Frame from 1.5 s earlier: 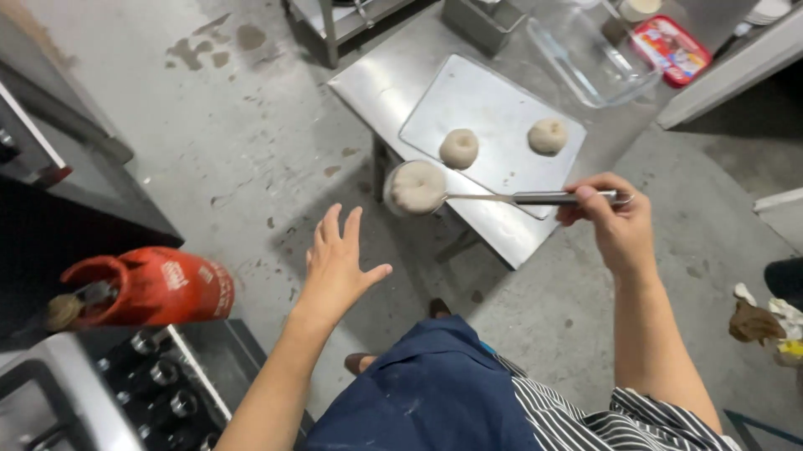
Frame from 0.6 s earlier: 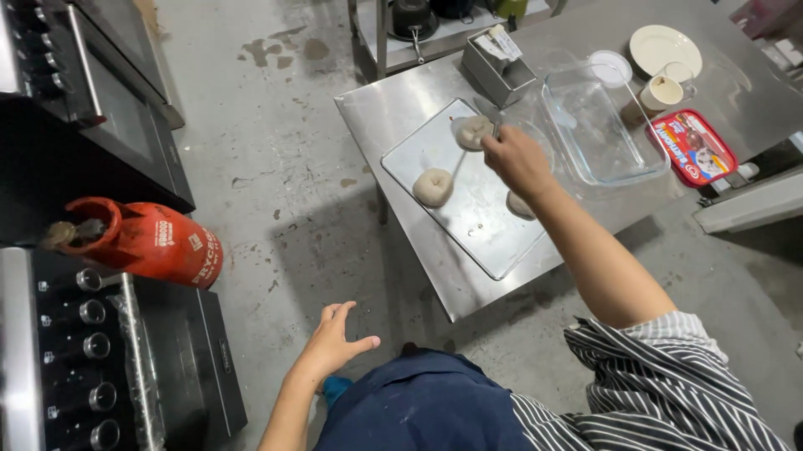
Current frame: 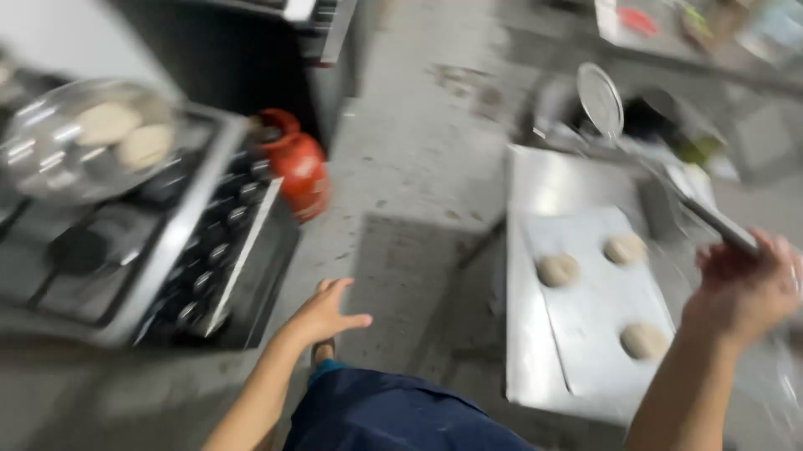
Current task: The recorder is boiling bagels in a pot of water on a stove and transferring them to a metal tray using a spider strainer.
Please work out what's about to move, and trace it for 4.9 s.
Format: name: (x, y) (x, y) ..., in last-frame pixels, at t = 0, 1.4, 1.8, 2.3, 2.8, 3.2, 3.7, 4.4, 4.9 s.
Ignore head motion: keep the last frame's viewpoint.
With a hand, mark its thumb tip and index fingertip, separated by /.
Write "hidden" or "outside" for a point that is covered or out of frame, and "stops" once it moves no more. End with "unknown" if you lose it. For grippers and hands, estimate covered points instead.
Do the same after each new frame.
long-handled mesh strainer: (665, 185) (107, 55) (82, 33) (64, 15) (108, 66) (93, 56) (139, 97) (318, 151) (603, 307)
pale dough bagel: (107, 123) (107, 123) (106, 124) (100, 123) (97, 146) (99, 164) (87, 126) (241, 123) (539, 229)
left hand: (367, 323)/(347, 279) (140, 152)/(113, 152) (142, 147)/(90, 125) (136, 139)/(98, 111) (114, 156)/(69, 141) (96, 147)/(89, 155) (74, 112)/(57, 105) (207, 82)/(211, 74) (438, 196)/(446, 181)
right hand: (775, 254)/(748, 255) (126, 36)/(130, 34) (109, 26)/(108, 20) (96, 9)/(90, 1) (137, 33)/(142, 41) (121, 28)/(128, 34) (187, 57)/(186, 66) (392, 152)/(382, 155) (696, 381)/(679, 372)

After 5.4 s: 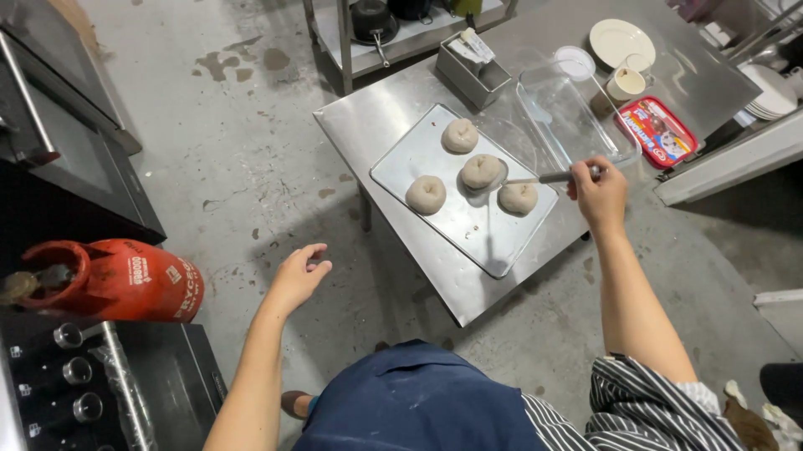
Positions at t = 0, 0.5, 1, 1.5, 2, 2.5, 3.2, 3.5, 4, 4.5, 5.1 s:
long-handled mesh strainer: (533, 179) (510, 147) (510, 150) (524, 135) (560, 155) (538, 204) (531, 190) (541, 172) (557, 186) (574, 212) (576, 222)
pale dough bagel: (481, 172) (468, 165) (475, 173) (462, 170) (462, 170) (462, 170) (456, 172) (460, 169) (464, 170) (462, 176) (482, 158)
left hand: (328, 264)/(323, 246) (306, 275)/(301, 258) (300, 276)/(295, 260) (279, 287)/(274, 272) (306, 273)/(301, 258) (397, 203)/(393, 189) (448, 163)/(443, 157) (451, 168)/(447, 149) (461, 191)/(476, 157) (462, 197)/(473, 164) (488, 136)/(491, 153)
right hand: (576, 162)/(576, 168) (541, 103)/(543, 116) (518, 109)/(529, 113) (525, 111)/(536, 108) (596, 129)/(602, 137) (586, 193)/(582, 205) (576, 199)/(568, 207) (588, 171)/(581, 180) (608, 184)/(602, 193) (638, 217)/(628, 222) (646, 226)/(634, 232)

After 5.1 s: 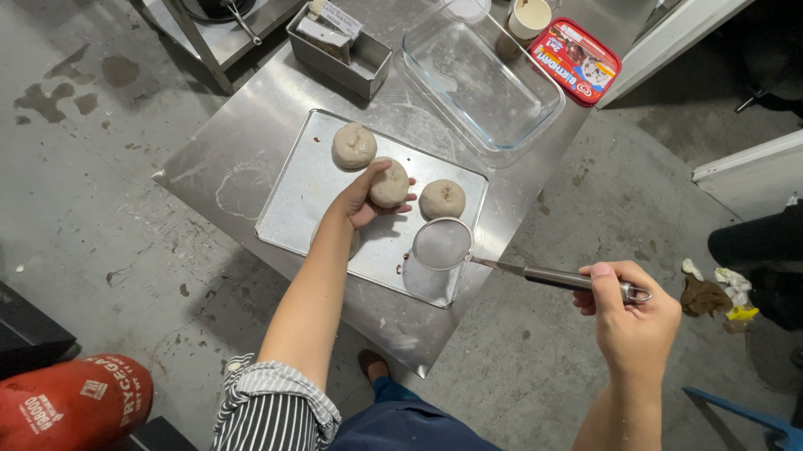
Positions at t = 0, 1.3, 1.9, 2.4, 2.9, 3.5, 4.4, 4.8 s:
long-handled mesh strainer: (517, 269) (225, 247) outside outside outside outside (139, 392) (351, 233)
pale dough bagel with brown spot: hidden outside outside outside outside outside outside (252, 227)
left hand: (384, 160)/(398, 168) outside outside outside outside outside outside (297, 236)/(254, 190)
right hand: (600, 264)/(588, 270) (305, 185)/(315, 195) outside outside outside outside (216, 349)/(214, 349) (417, 230)/(407, 232)

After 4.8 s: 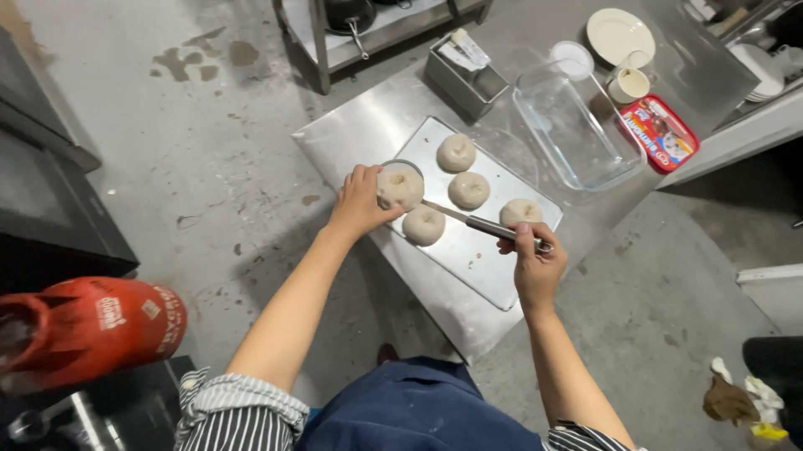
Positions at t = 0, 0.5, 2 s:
long-handled mesh strainer: (462, 217) (467, 183) (246, 87)
pale dough bagel with brown spot: (399, 187) (428, 157) hidden
left hand: (401, 213)/(379, 167) (424, 195)/(407, 150) (92, 417)/(14, 423)
right hand: (522, 226)/(509, 227) (501, 206)/(500, 203) (352, 106)/(325, 109)

